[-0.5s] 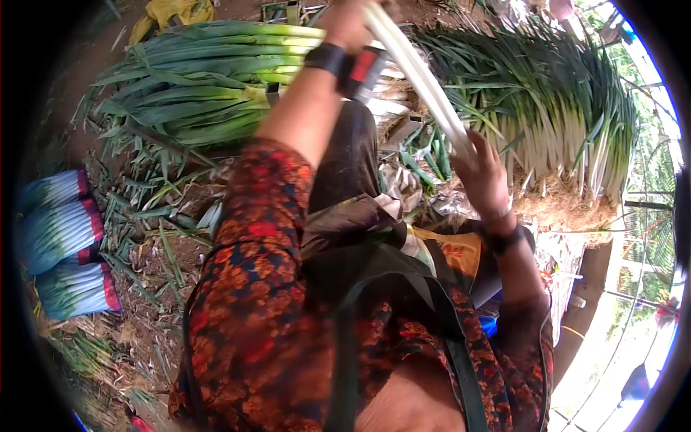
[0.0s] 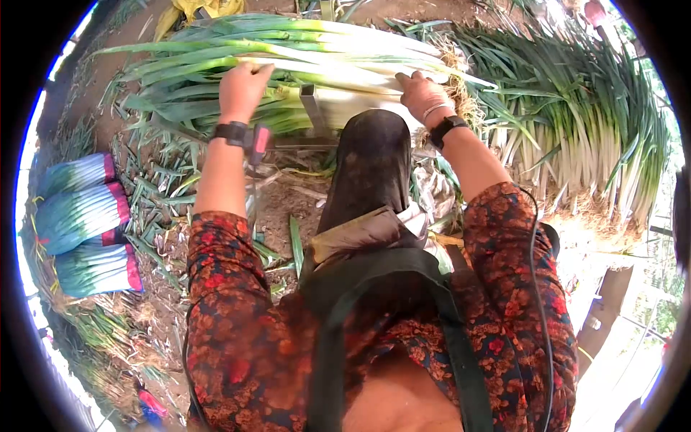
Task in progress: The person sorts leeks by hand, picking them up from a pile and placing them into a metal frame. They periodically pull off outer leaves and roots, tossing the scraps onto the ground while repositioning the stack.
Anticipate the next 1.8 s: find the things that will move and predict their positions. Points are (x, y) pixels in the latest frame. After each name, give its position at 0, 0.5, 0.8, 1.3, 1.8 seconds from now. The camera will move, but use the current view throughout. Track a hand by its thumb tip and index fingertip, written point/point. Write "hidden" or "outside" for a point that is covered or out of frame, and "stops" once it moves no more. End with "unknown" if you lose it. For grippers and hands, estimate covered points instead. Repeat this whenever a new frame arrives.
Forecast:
long leek with white stalk and green leaves: (297, 67) (308, 70) (308, 78) (289, 79) (268, 81)
left hand: (276, 69)/(270, 67) (310, 75)/(313, 63) (301, 86)/(308, 72) (300, 87)/(308, 82) (234, 60)/(234, 60)
right hand: (408, 91)/(401, 79) (418, 71)/(412, 60) (461, 66)/(459, 61) (396, 86)/(410, 66) (396, 87)/(407, 67)

